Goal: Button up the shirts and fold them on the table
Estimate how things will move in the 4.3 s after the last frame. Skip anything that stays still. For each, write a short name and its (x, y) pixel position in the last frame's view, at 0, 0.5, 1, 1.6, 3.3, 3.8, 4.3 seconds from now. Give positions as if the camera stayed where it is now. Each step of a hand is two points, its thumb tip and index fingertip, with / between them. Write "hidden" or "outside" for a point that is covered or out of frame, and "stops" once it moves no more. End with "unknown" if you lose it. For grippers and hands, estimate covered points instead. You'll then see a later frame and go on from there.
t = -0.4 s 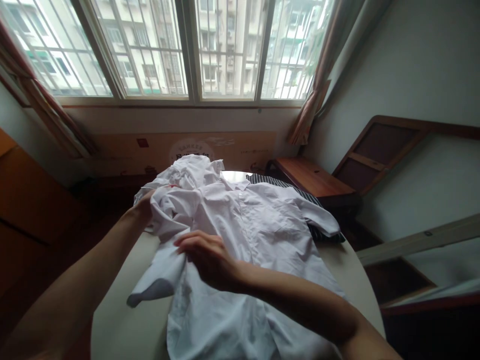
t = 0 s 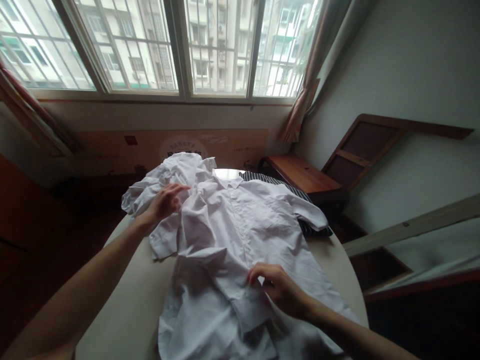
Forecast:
left hand: (180, 198)/(192, 189) (193, 197)/(192, 189) (190, 226)/(184, 231) (156, 184)/(152, 191) (175, 250)/(182, 239) (132, 250)/(152, 234) (111, 246)/(109, 245)
right hand: (262, 282)/(253, 290) (263, 287)/(249, 264) outside (244, 232)/(242, 221) (189, 211)/(189, 216) (195, 190)/(168, 207) (188, 214)/(188, 209)

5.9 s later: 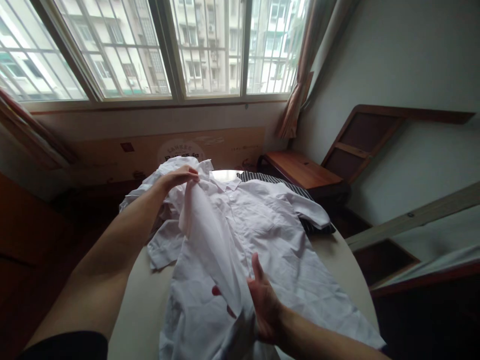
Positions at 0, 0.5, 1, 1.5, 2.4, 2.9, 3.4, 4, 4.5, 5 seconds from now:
white button-up shirt: (244, 255) (241, 253) (241, 253) (242, 253) (237, 241) (239, 243) (240, 244) (244, 253) stops
right hand: (251, 252)/(216, 277) (238, 309)/(219, 279) (227, 335)/(230, 341) (257, 352)/outside (240, 187)/(243, 185) (246, 179)/(249, 172) (228, 318)/(216, 269) (264, 355)/(245, 311) (311, 203)/(312, 202) (259, 260)/(254, 245)

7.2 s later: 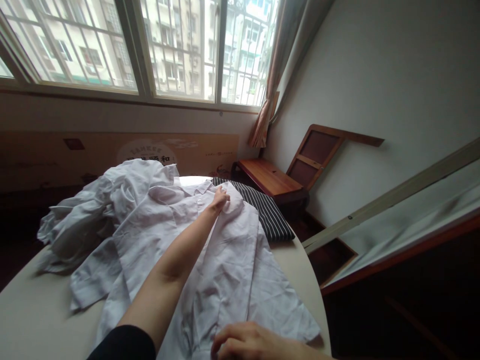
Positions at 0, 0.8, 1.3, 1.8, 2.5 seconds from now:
white button-up shirt: (203, 262) (195, 283) (201, 272) (208, 263) (207, 273)
left hand: (232, 195)/(227, 185) outside/(214, 335) outside outside/(233, 350) outside
right hand: outside outside (239, 206)/(240, 196) (247, 195)/(247, 194) (211, 217)/(218, 205)

